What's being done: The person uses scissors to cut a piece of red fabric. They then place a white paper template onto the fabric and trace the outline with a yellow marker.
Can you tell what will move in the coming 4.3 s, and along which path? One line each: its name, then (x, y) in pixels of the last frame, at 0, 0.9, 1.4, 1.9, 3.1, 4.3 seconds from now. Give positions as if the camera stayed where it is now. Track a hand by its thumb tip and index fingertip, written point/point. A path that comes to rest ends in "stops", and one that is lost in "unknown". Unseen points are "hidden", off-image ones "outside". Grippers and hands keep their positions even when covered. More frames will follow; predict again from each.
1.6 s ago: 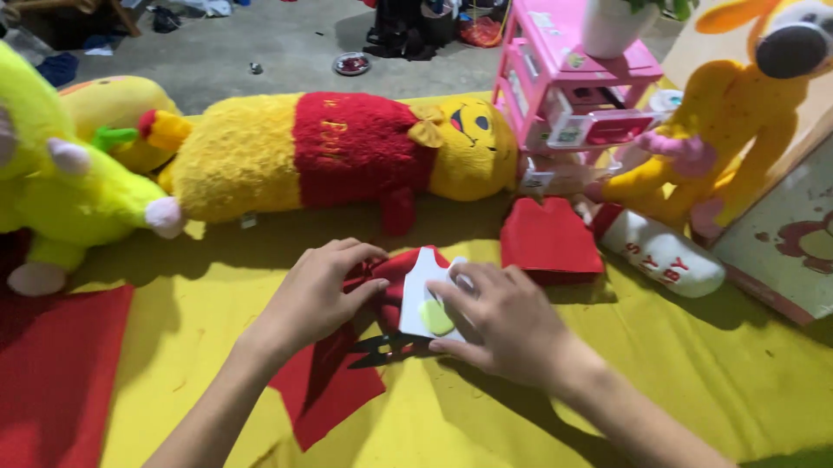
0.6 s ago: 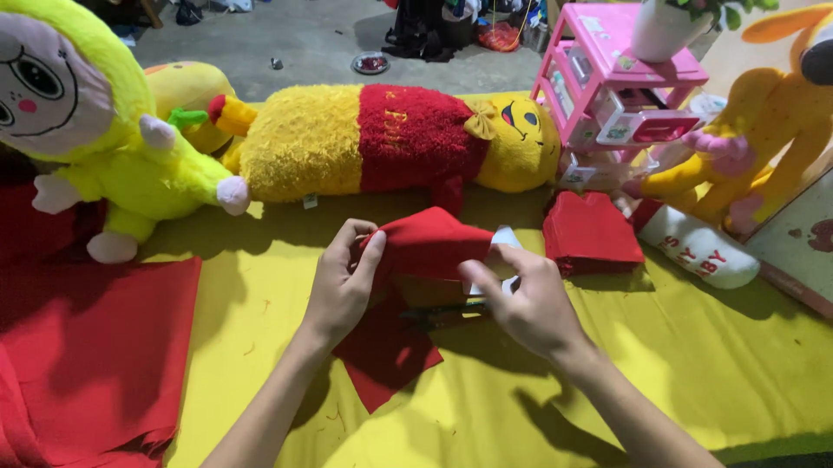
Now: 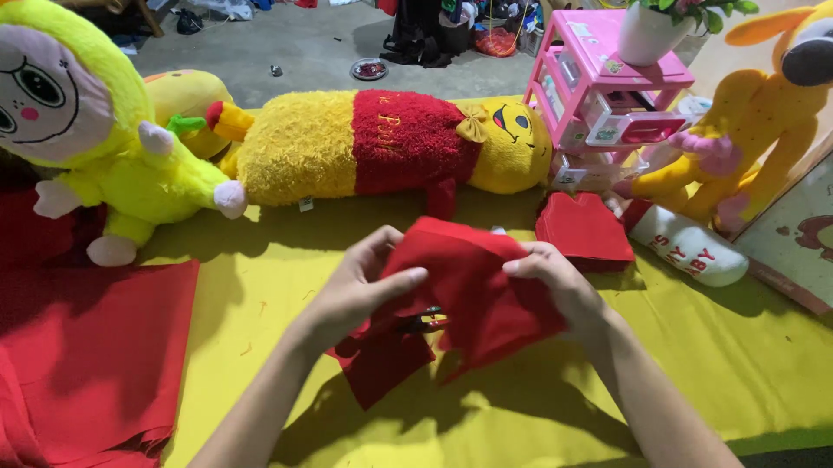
large red fabric piece: (475, 289) (410, 290) (440, 282) (433, 265) (418, 328) (423, 323)
small red fabric offcut: (384, 361) (384, 361) (396, 355) (345, 264) (299, 286) (297, 268)
white paper template: (498, 231) (498, 231) (498, 231) (498, 231) (498, 231) (487, 248)
yellow marking chalk: hidden (498, 238) hidden hidden hidden (515, 262)
left hand: (425, 283)/(419, 259) (400, 277)/(402, 219) (411, 364)/(379, 310) (333, 269)/(346, 240) (399, 369)/(378, 285) (432, 349)/(425, 273)
right hand: (502, 275)/(504, 279) (459, 266)/(451, 245) (508, 229)/(503, 242) (492, 249)/(516, 269) (462, 300)/(481, 313) (498, 270)/(496, 260)

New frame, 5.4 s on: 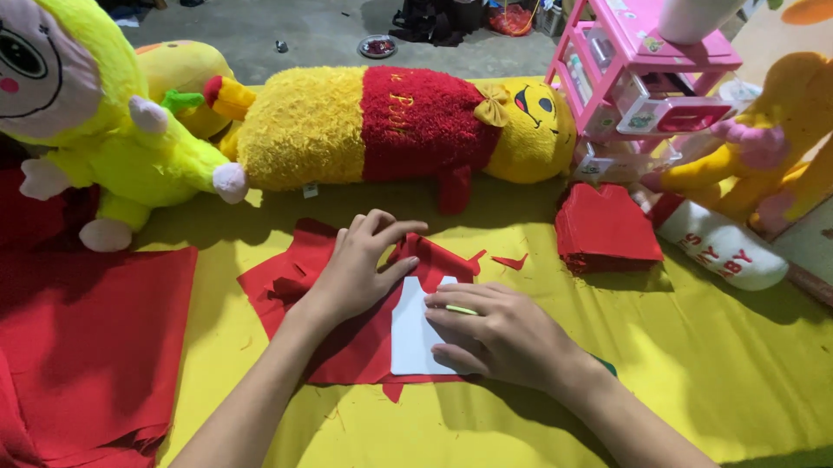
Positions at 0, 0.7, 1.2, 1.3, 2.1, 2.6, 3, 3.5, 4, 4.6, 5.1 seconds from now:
large red fabric piece: (377, 325) (381, 317) (384, 319) (384, 319) (391, 304) (394, 288) stops
white paper template: (423, 329) (430, 330) (430, 332) (429, 332) (433, 337) (435, 327) (435, 319) (444, 319) stops
yellow marking chalk: (461, 309) (469, 313) (469, 315) (470, 314) (469, 320) (472, 308) (471, 298) (500, 281) (502, 281) stops
left hand: (417, 261)/(426, 229) (431, 268)/(424, 267) (415, 251)/(418, 268) (421, 253)/(417, 279) (423, 227)/(415, 223) (392, 225)/(358, 255) (421, 341)/(430, 303) (433, 363)/(453, 330) (432, 363)/(449, 337) (445, 361)/(467, 337) (444, 362)/(466, 336)
right hand: (432, 350)/(427, 319) (444, 351)/(436, 321) (441, 355)/(433, 325) (442, 353)/(436, 325) (443, 358)/(433, 328) (444, 347)/(440, 320) (449, 328)/(435, 303) (469, 317)/(460, 290) (472, 314)/(463, 286) (480, 307)/(465, 288) (482, 303)/(466, 285)

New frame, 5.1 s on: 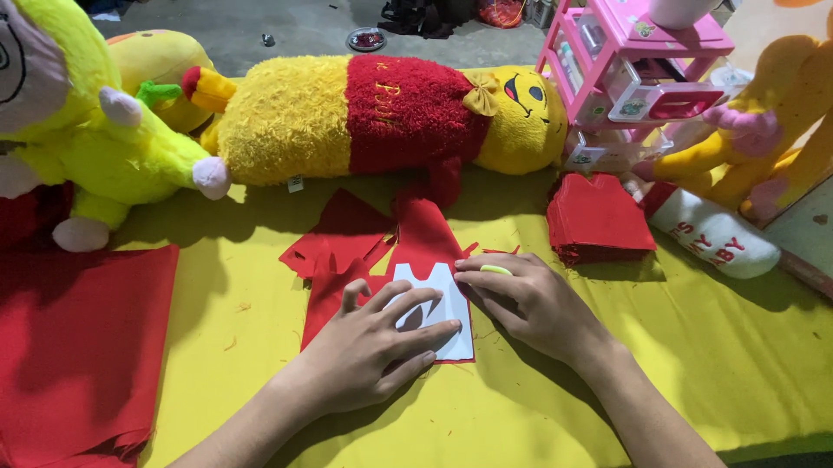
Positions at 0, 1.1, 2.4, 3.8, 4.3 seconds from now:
yellow marking chalk: (496, 270) (482, 284) (466, 290) (458, 254) (464, 255)
left hand: (434, 356)/(456, 329) (431, 353)/(453, 308) (453, 368)/(457, 315) (454, 371)/(450, 324) (433, 361)/(450, 310)
right hand: (472, 296)/(455, 277) (467, 284)/(464, 274) (458, 282)/(458, 279) (448, 252)/(454, 246) (450, 252)/(457, 248)

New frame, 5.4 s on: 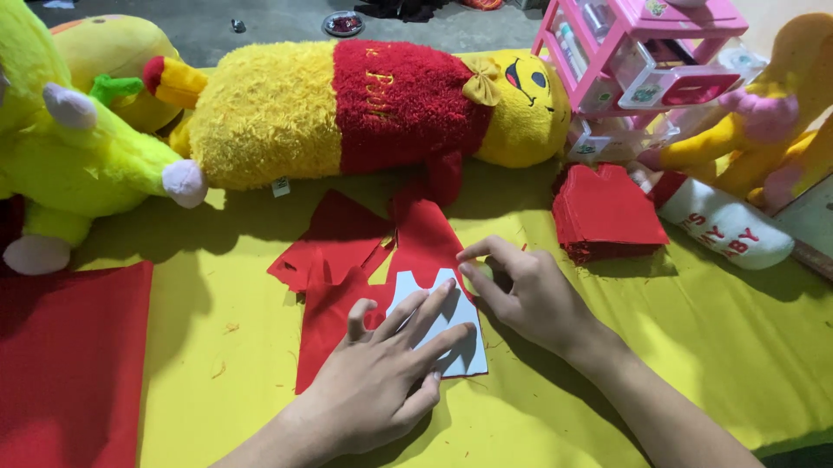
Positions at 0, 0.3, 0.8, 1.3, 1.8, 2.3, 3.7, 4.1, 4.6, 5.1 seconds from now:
yellow marking chalk: (476, 270) (476, 275) (474, 294) (473, 292) (466, 264) (478, 245) (463, 259) (462, 257) (470, 278) (489, 278)
left hand: (433, 378)/(463, 329) (432, 378)/(466, 325) (435, 375)/(466, 326) (437, 374)/(466, 328) (438, 376)/(467, 328) (436, 377)/(464, 330) (455, 375)/(465, 329) stops
right hand: (464, 272)/(462, 267) (466, 277)/(470, 274) (461, 283)/(467, 280) (459, 286)/(468, 282) (453, 263)/(459, 268) (476, 240)/(473, 234) (459, 255)/(454, 242) (457, 253)/(452, 245) (462, 281)/(458, 284) (480, 280)/(476, 272)

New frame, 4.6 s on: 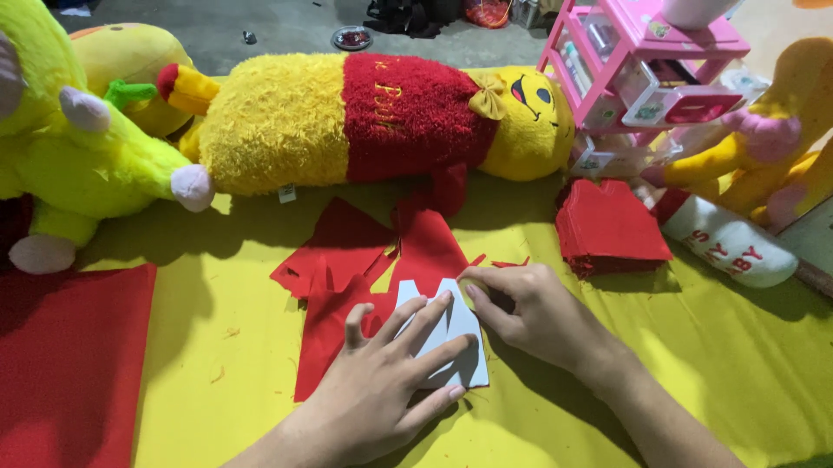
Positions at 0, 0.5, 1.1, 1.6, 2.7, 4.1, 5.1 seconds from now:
yellow marking chalk: (472, 289) (492, 289) (463, 266) (457, 269) (445, 269) (421, 291) (421, 272)
left hand: (462, 392)/(468, 340) (460, 388)/(465, 342) (469, 401)/(467, 340) (471, 411)/(469, 338) (470, 403)/(473, 333) (467, 401)/(455, 348) (468, 403)/(450, 354)
right hand: (464, 291)/(460, 294) (482, 291)/(478, 282) (463, 269)/(463, 263) (455, 269)/(453, 267) (451, 274)/(442, 263) (434, 298)/(427, 297) (413, 256)/(435, 280)

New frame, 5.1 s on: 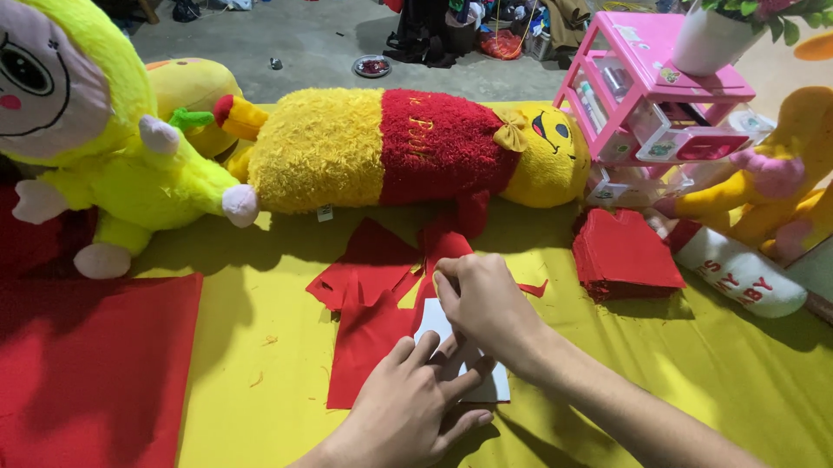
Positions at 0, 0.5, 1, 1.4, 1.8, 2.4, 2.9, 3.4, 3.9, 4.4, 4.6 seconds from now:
yellow marking chalk: (449, 291) (449, 282) (433, 287) (418, 281) (436, 306) (428, 306) (417, 279) (420, 306) (408, 319) (395, 333) (390, 339)
left hand: (493, 418)/(474, 370) (492, 417)/(490, 354) (490, 416)/(491, 356) (491, 419)/(486, 369) (491, 418)/(487, 356) (520, 401)/(469, 345) (546, 396)/(471, 349) (544, 399)/(469, 336) (542, 399)/(469, 341) (543, 397)/(469, 337) (545, 392)/(472, 340)
right hand: (441, 276)/(462, 299) (449, 277)/(441, 276) (432, 288)/(427, 287) (421, 280)/(414, 268) (441, 307)/(446, 302) (428, 304)/(449, 292) (428, 287)/(427, 278) (430, 305)/(438, 305) (443, 305)/(434, 315) (443, 324)/(437, 330) (395, 338)/(395, 333)

